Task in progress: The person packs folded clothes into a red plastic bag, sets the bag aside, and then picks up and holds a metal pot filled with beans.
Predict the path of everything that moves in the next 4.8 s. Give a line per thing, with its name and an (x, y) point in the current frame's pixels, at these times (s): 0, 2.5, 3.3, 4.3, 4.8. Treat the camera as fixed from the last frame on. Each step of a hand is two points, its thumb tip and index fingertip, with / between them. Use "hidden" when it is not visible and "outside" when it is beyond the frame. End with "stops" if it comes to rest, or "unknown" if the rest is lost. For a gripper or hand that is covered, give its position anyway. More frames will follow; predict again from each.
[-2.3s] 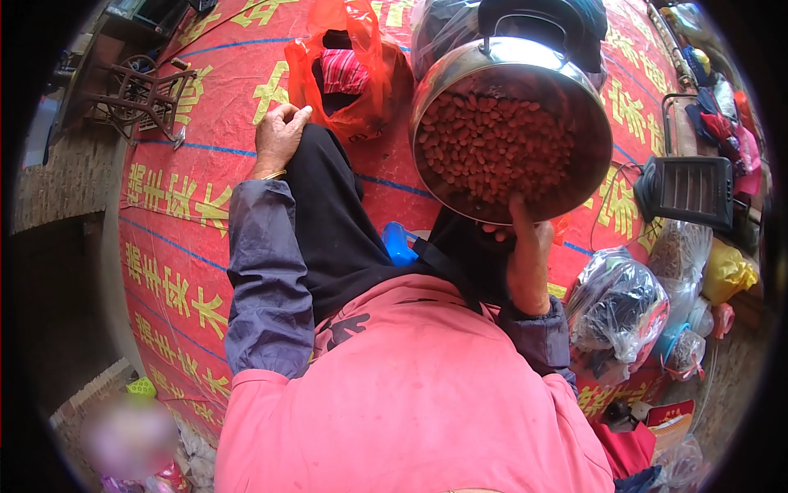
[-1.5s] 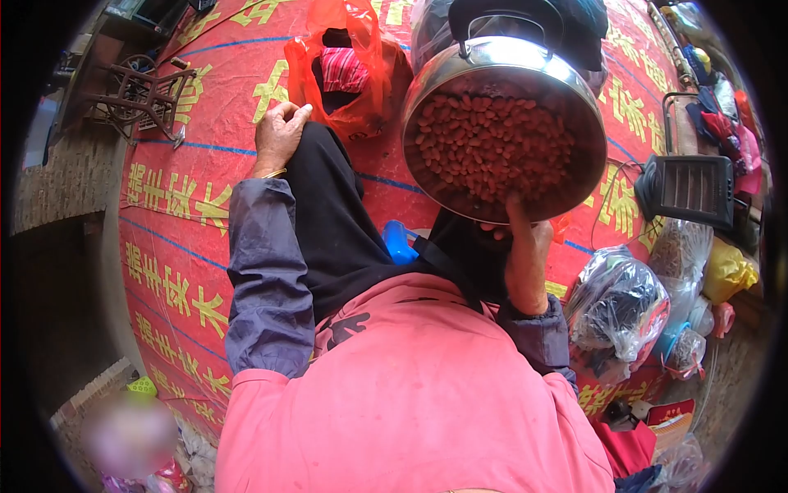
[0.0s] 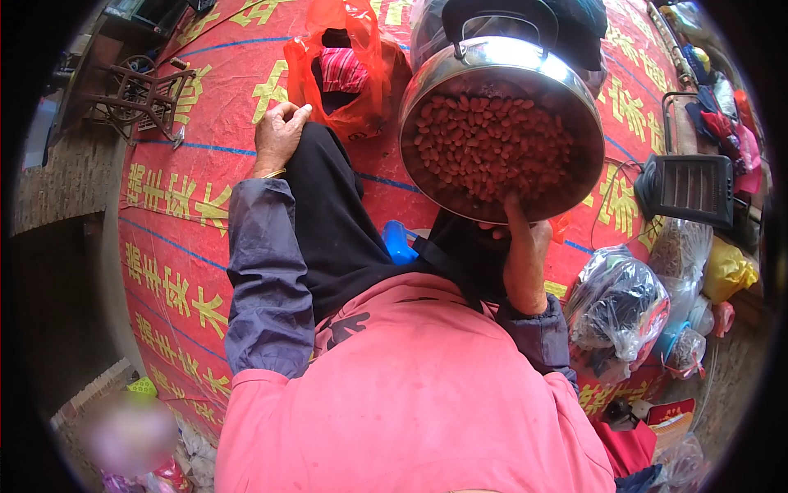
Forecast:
metal pot of red beans: (501, 132) (494, 133) (493, 133) (532, 153) (547, 144)
right hand: (515, 194)/(494, 204) (511, 193)/(492, 206) (508, 198)/(489, 212) (532, 225)/(512, 227) (547, 219)/(525, 228)

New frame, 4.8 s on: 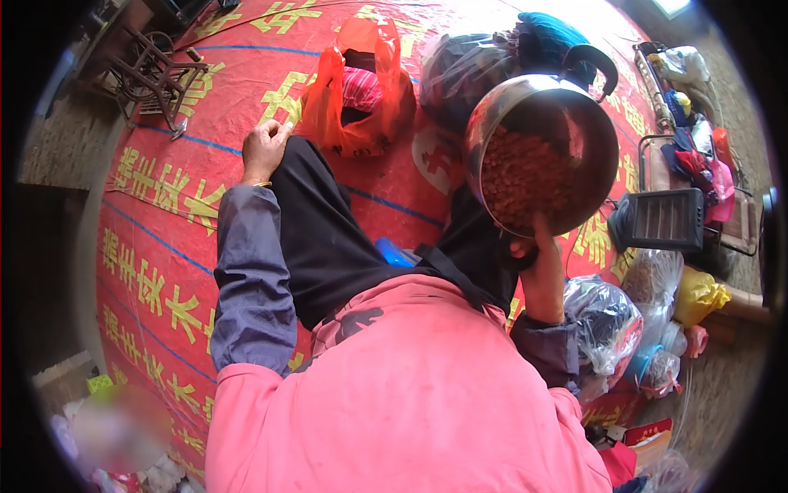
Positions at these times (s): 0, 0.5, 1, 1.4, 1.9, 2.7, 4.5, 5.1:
metal pot of red beans: (542, 157) (567, 157) (538, 164) (518, 165) (516, 168) (506, 160) (502, 160) (499, 161)
left hand: (289, 122)/(281, 134) (274, 128)/(268, 142) (286, 123)/(276, 137) (296, 128)/(283, 133) stops
right hand: (541, 216)/(521, 225) (561, 202)/(543, 215) (545, 206)/(530, 218) (535, 208)/(526, 212) (534, 209)/(525, 209) (526, 202)/(515, 205) stops

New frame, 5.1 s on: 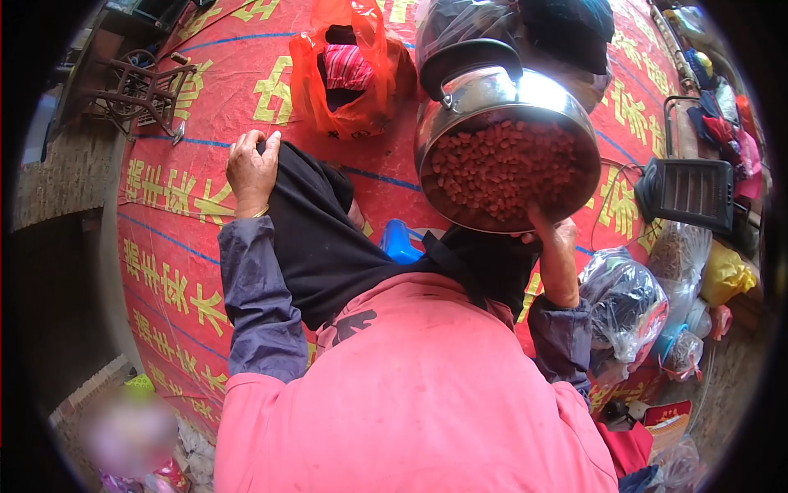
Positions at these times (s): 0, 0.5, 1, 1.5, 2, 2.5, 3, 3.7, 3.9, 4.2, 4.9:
metal pot of red beans: (507, 150) (506, 151) (505, 151) (503, 150) (499, 151) (489, 152) (491, 149) (555, 139) (543, 139) stops
right hand: (536, 205)/(525, 207) (535, 204)/(526, 204) (534, 204)/(525, 205) (534, 203)/(524, 207) (530, 205)/(522, 210) (522, 205)/(518, 205) (523, 204)/(517, 205) (558, 199)/(540, 206) stops

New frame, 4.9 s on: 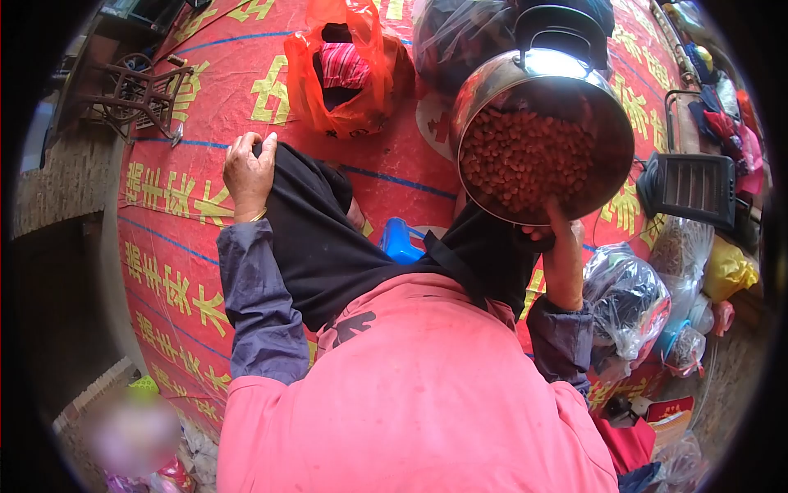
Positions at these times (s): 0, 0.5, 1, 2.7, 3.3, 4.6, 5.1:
metal pot of red beans: (544, 138) (542, 138) (540, 137) (537, 138) (537, 137) (529, 137) (526, 138)

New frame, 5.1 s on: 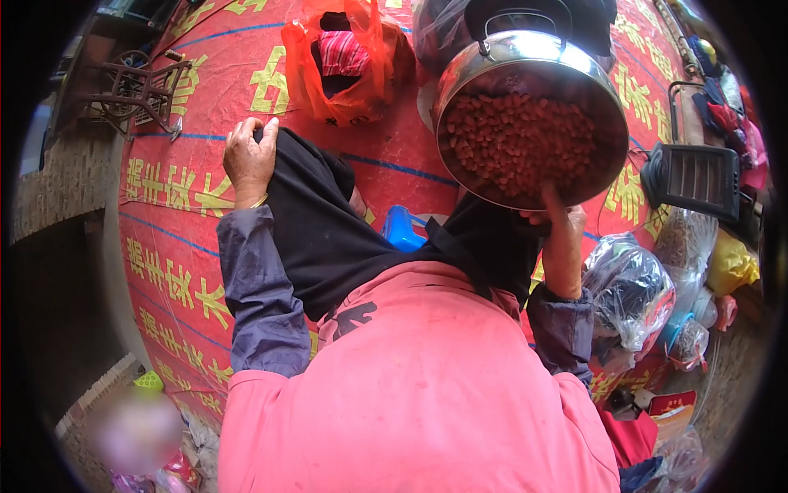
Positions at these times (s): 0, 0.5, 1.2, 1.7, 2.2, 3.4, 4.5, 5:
metal pot of red beans: (531, 121) (530, 121) (516, 120) (494, 122) (491, 122) (545, 145) stops
right hand: (550, 185)/(534, 193) (550, 184)/(533, 194) (541, 184)/(529, 194) (528, 177)/(516, 188) (522, 177)/(508, 191) (557, 209)/(539, 210) (558, 202)/(542, 205) (553, 203)/(540, 207)

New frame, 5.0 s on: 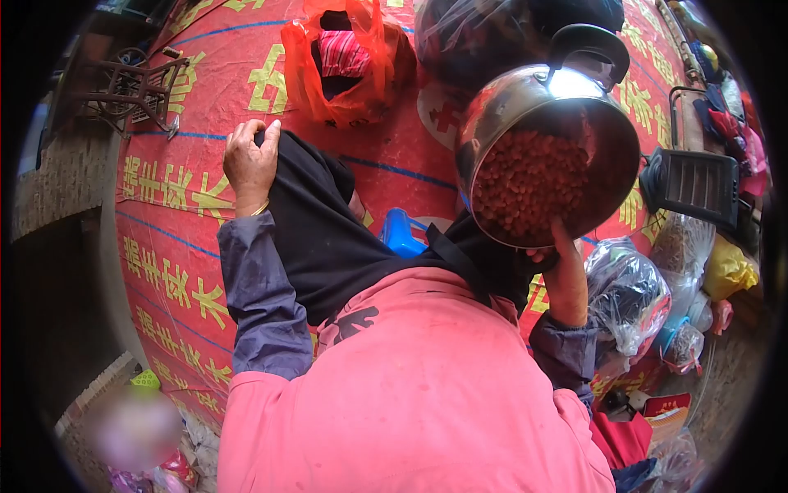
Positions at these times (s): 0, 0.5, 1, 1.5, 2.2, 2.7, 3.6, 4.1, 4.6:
metal pot of red beans: (548, 157) (541, 157) (531, 154) (529, 154) (529, 153) (499, 152) (541, 189) (473, 169) (436, 150)
left hand: (276, 122)/(263, 128) (278, 122)/(266, 128) (279, 121)/(266, 127) (279, 122)/(266, 127) (279, 121)/(266, 127) (279, 121)/(266, 125) (279, 122)/(267, 128) (292, 126)/(272, 121) (344, 179)/(335, 153)
right hand: (556, 217)/(542, 220) (555, 215)/(540, 218) (548, 215)/(531, 219) (546, 214)/(531, 216) (545, 214)/(530, 214) (526, 209)/(513, 211) (544, 253)/(524, 264) (492, 232)/(475, 234) (460, 211)/(447, 213)

